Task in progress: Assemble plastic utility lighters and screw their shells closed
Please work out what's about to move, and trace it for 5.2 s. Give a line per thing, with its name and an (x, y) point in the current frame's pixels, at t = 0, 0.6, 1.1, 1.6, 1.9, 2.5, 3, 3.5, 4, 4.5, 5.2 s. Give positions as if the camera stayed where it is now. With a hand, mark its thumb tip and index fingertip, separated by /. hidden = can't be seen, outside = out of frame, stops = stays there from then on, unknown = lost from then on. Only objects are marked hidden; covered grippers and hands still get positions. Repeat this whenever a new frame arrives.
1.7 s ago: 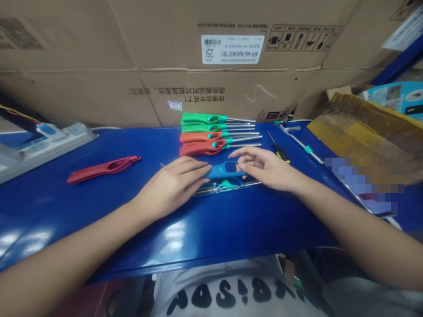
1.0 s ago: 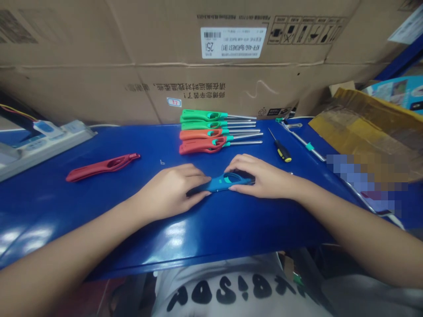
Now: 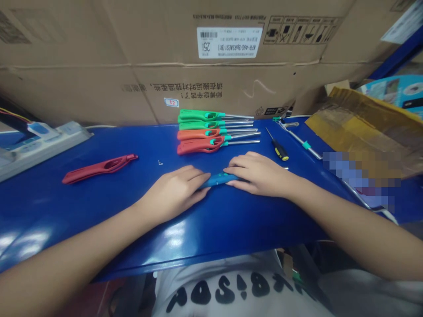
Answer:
blue utility lighter: (218, 180) (220, 174) (219, 175) (218, 187) (220, 182) (220, 177) (218, 177) (214, 167) (211, 177) (213, 178) (216, 176)
left hand: (208, 189)/(211, 177) (206, 181)/(208, 173) (211, 184)/(213, 165) (215, 197)/(211, 185) (213, 193)/(207, 181) (209, 187)/(211, 178) (207, 186)/(206, 183) (201, 177)/(199, 175) (213, 186)/(203, 197) (210, 188)/(200, 195) (208, 183)/(211, 172)
right hand: (229, 185)/(225, 175) (230, 179)/(231, 171) (236, 170)/(239, 175) (231, 189)/(220, 184) (233, 183)/(226, 175) (233, 180)/(231, 174) (236, 173)/(237, 172) (248, 163)/(246, 158) (237, 176)/(232, 174) (238, 174)/(232, 174) (236, 171)/(237, 170)

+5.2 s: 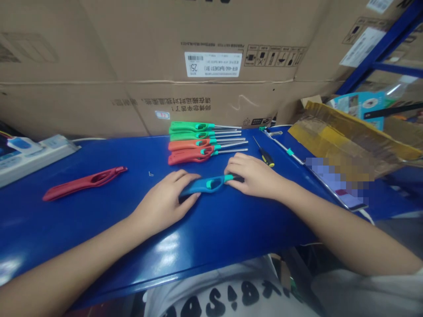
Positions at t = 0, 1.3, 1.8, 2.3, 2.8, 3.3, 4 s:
blue utility lighter: (207, 185) (224, 186) stops
black and yellow screwdriver: (266, 156) (268, 122) (146, 143) (146, 155) (133, 151) (135, 149) (190, 132)
small metal screw: (151, 173) (151, 173) (151, 173) (149, 175) (138, 171) (138, 169) (184, 169)
left hand: (199, 192)/(201, 181) (204, 201)/(208, 186) (207, 207)/(212, 188) stops
right hand: (226, 180)/(227, 179) (259, 123)/(260, 117) (153, 142)/(162, 144) (150, 153)/(158, 155) (142, 142)/(156, 147) (144, 139)/(158, 146) (204, 105)/(208, 127)

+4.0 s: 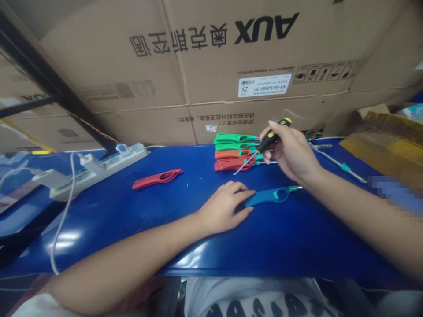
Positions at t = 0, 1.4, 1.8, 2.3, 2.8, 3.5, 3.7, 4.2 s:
black and yellow screwdriver: (266, 143) (294, 159) (294, 159) (296, 158) (298, 157) (310, 151) (309, 153) (296, 158)
red utility lighter: (235, 165) (248, 164) (252, 170) (258, 178) stops
red utility lighter: (233, 160) (233, 160) (233, 160) (239, 165) (239, 161) (279, 213) (275, 206) (261, 188)
small metal screw: (234, 173) (256, 193) (256, 194) (257, 194) (256, 191) (266, 185) (265, 187) (258, 189)
left hand: (253, 209)/(259, 193) (227, 169)/(228, 161) (228, 171)/(226, 161) (223, 169)/(225, 161) (229, 167)/(224, 161) (257, 216)/(260, 200) (258, 216)/(265, 201) (248, 197)/(252, 184)
right hand: (267, 120)/(265, 139) (292, 140)/(289, 154) (291, 140)/(289, 155) (292, 139)/(289, 154) (297, 136)/(293, 151) (314, 126)/(309, 145) (312, 127)/(307, 146) (300, 134)/(295, 152)

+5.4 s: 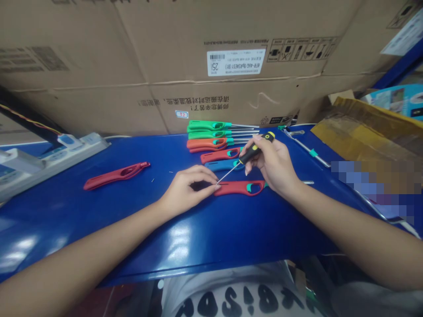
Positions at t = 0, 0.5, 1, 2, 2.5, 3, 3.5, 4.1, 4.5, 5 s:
black and yellow screwdriver: (249, 156) (228, 150) (229, 149) (228, 157) (227, 154) (226, 162) (225, 162) (224, 160) (223, 157) (240, 162)
red utility lighter: (238, 188) (231, 190) (231, 190) (229, 190) (231, 190) (234, 192) (237, 193) stops
left hand: (219, 188)/(219, 187) (220, 191)/(220, 192) (221, 201)/(224, 179) (218, 196)/(224, 184) (220, 197)/(223, 185) (225, 208)/(227, 190) (227, 208)/(222, 196) stops
right hand: (252, 133)/(248, 149) (218, 165)/(216, 130) (224, 165)/(218, 127) (225, 173)/(214, 139) (219, 169)/(212, 136) (221, 163)/(210, 139) (224, 158)/(211, 143) (228, 159)/(208, 138) (227, 152)/(210, 134) (223, 166)/(218, 147)

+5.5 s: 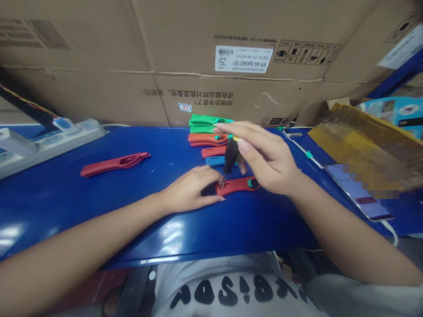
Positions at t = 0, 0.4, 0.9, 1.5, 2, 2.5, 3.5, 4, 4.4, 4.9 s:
black and yellow screwdriver: (231, 157) (231, 155) (237, 158) (233, 156) (231, 155) (239, 156) (239, 158) (229, 156) (232, 159) (228, 158)
right hand: (238, 149)/(218, 135) (236, 149)/(217, 129) (226, 164)/(217, 142) (230, 158)/(218, 139) (237, 153)/(217, 137) (229, 161)/(220, 141) (228, 162)/(218, 146) (235, 155)/(215, 140) (227, 163)/(216, 151) (232, 158)/(214, 143)

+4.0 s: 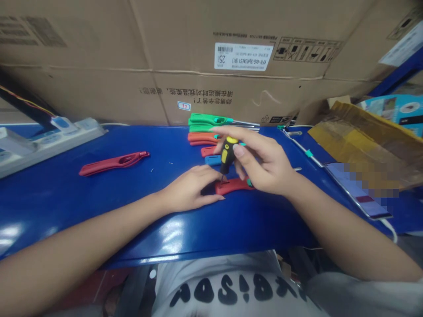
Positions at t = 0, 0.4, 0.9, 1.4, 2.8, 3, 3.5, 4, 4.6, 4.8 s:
blue utility lighter: (213, 160) (213, 160) (213, 160) (213, 160) (213, 160) (213, 160) (213, 160) (213, 160) (225, 159) (224, 160)
black and yellow screwdriver: (228, 155) (231, 158) (227, 157) (238, 156) (234, 160) (227, 161) (290, 113) (257, 145) (245, 150) (242, 153)
red utility lighter: (210, 151) (210, 151) (210, 151) (210, 151) (210, 151) (210, 151) (210, 151) (210, 151) (222, 147) (219, 147)
red utility lighter: (235, 185) (235, 186) (235, 185) (236, 186) (234, 186) (234, 187) (235, 180) (216, 146) stops
left hand: (224, 200)/(225, 184) (224, 199)/(223, 186) (223, 198)/(226, 183) (223, 198)/(225, 184) (222, 196)/(224, 185) (222, 196)/(226, 184) (215, 184)/(219, 173) (209, 152)/(203, 143) (206, 155)/(208, 146) (206, 155)/(207, 147)
right hand: (234, 154)/(214, 139) (226, 162)/(215, 150) (231, 157)/(213, 142) (223, 160)/(217, 144) (225, 170)/(215, 158) (229, 166)/(207, 153) (292, 94)/(283, 86) (251, 148)/(247, 144) (237, 153)/(233, 149) (234, 155)/(230, 151)

